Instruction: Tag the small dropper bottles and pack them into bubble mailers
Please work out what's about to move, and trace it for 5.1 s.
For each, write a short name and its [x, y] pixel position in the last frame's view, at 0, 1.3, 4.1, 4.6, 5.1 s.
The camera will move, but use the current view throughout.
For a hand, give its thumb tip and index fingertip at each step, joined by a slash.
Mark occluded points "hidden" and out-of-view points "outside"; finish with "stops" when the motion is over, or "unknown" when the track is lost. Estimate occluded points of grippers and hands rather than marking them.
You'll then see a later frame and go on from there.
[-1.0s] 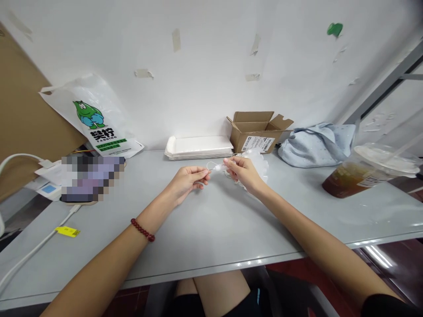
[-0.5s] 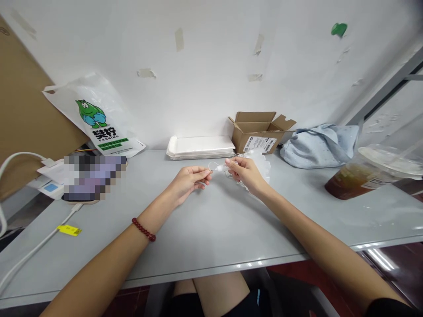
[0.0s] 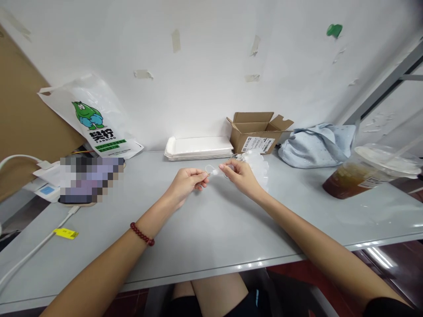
small clear dropper bottle with white cap: [217, 171] [213, 179] [185, 171] stops
left hand: [211, 174]/[208, 181] [206, 181]/[203, 189] unknown
right hand: [218, 164]/[222, 173] [213, 177]/[217, 173] [220, 170]/[218, 181] [223, 167]/[220, 178] [223, 166]/[221, 178]

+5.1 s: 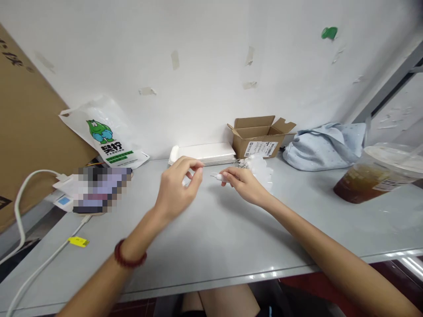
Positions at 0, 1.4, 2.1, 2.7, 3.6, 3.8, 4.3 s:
small clear dropper bottle with white cap: [222, 177] [218, 181] [216, 184] [217, 185] [217, 192] stops
left hand: [201, 169]/[202, 164] [204, 182]/[204, 190] [204, 182]/[205, 191] [205, 184]/[204, 193] [207, 191]/[207, 200] [209, 192]/[208, 201] [206, 189]/[206, 198]
right hand: [223, 173]/[222, 186] [220, 175]/[219, 190] [218, 179]/[219, 193] [217, 180]/[221, 193] [215, 186]/[215, 195] stops

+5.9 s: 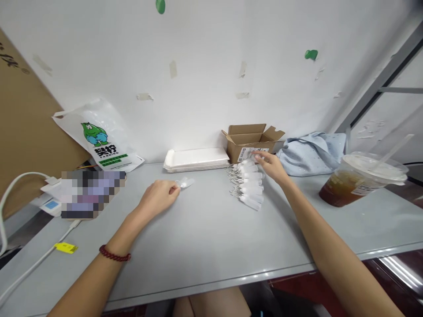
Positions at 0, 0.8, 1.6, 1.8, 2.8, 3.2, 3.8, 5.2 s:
small clear dropper bottle with white cap: [249, 161] [247, 161] [212, 178] [213, 176] [211, 180] [210, 180] [210, 182] [209, 188]
left hand: [180, 191]/[173, 199] [184, 185]/[185, 180] [200, 188]/[202, 195] [199, 190]/[200, 191] [200, 189]/[200, 191] [200, 189]/[199, 190] [201, 189]/[200, 191] [201, 195]/[201, 197]
right hand: [256, 157]/[251, 154] [255, 160]/[253, 157] [221, 176]/[218, 173] [222, 174]/[220, 171] [220, 177]/[217, 175] [220, 177]/[217, 176] [220, 178]/[217, 176] [218, 184]/[214, 183]

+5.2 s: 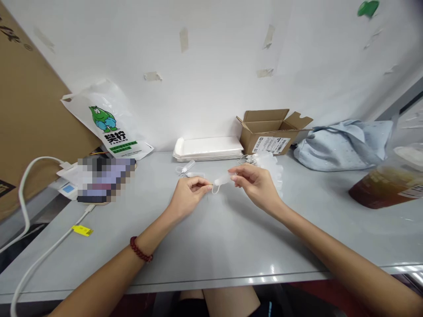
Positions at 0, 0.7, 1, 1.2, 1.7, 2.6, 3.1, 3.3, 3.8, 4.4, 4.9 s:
small clear dropper bottle with white cap: [222, 180] [223, 172] [210, 184] [202, 182] [197, 172] hidden hidden hidden hidden hidden hidden
small clear dropper bottle with white cap: hidden hidden hidden [256, 157] [260, 154] [245, 153] [228, 171] [226, 172] [227, 172] [227, 173] [223, 175]
left hand: [214, 186]/[213, 188] [215, 180]/[213, 187] [199, 187]/[195, 195] [191, 188]/[186, 195] [189, 183]/[183, 189] [205, 179]/[203, 182] [212, 178]/[212, 185] stops
right hand: [233, 176]/[228, 174] [233, 171]/[229, 168] [259, 152]/[253, 153] [265, 155]/[262, 152] [267, 155]/[264, 154] [254, 151]/[251, 153] [236, 165]/[238, 174] [234, 166]/[237, 176] [234, 165]/[236, 176] [234, 165]/[236, 175] [231, 170]/[233, 178]

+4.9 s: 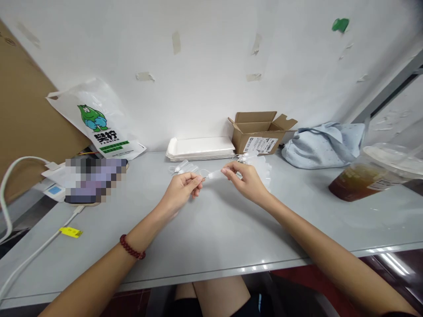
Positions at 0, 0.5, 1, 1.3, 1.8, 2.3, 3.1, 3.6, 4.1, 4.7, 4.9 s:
small clear dropper bottle with white cap: [215, 174] [215, 179] [215, 177] [210, 182] [201, 176] [202, 176] [198, 173] [201, 176] stops
small clear dropper bottle with white cap: hidden hidden hidden hidden [252, 156] [252, 156] [252, 154] [232, 158] [220, 172] stops
left hand: [206, 177]/[204, 185] [207, 181]/[204, 191] [208, 182]/[206, 191] [202, 188]/[194, 198] [195, 182]/[186, 193] [199, 185]/[192, 180] [190, 182]/[191, 186] [202, 178]/[200, 177] [206, 178]/[204, 187] [205, 176]/[206, 182] [206, 176]/[205, 183]
right hand: [223, 169]/[225, 176] [222, 172]/[222, 181] [222, 169]/[223, 178] [233, 161]/[232, 161] [261, 155]/[259, 152] [261, 157]/[260, 153] [260, 158]/[260, 156] [240, 155]/[240, 155] [227, 160]/[231, 172] [227, 161]/[228, 170] [225, 163]/[227, 171]

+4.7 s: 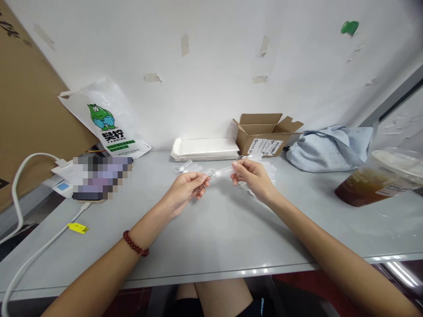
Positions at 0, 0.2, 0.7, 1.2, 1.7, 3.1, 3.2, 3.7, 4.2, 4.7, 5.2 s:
small clear dropper bottle with white cap: [224, 172] [224, 173] [223, 171] [223, 172] [223, 172] [222, 177] [223, 179] [199, 163] [201, 172] stops
small clear dropper bottle with white cap: hidden hidden hidden hidden hidden hidden hidden [258, 161] [258, 161] [236, 165] [231, 172]
left hand: [210, 176]/[210, 182] [211, 176]/[210, 184] [208, 175]/[209, 182] [207, 175]/[209, 182] [207, 174]/[208, 181] [209, 172]/[211, 184] [212, 179]/[210, 189] [190, 168]/[187, 179] [214, 197]/[211, 206] [213, 180]/[210, 173] [216, 185]/[217, 191]
right hand: [232, 162]/[233, 171] [231, 163]/[232, 172] [232, 163]/[233, 172] [231, 163]/[233, 174] [230, 164]/[235, 175] [228, 167]/[236, 178] [229, 167]/[236, 178] [260, 154]/[258, 154] [266, 169]/[265, 166] [243, 155]/[248, 170] [238, 159]/[245, 174]

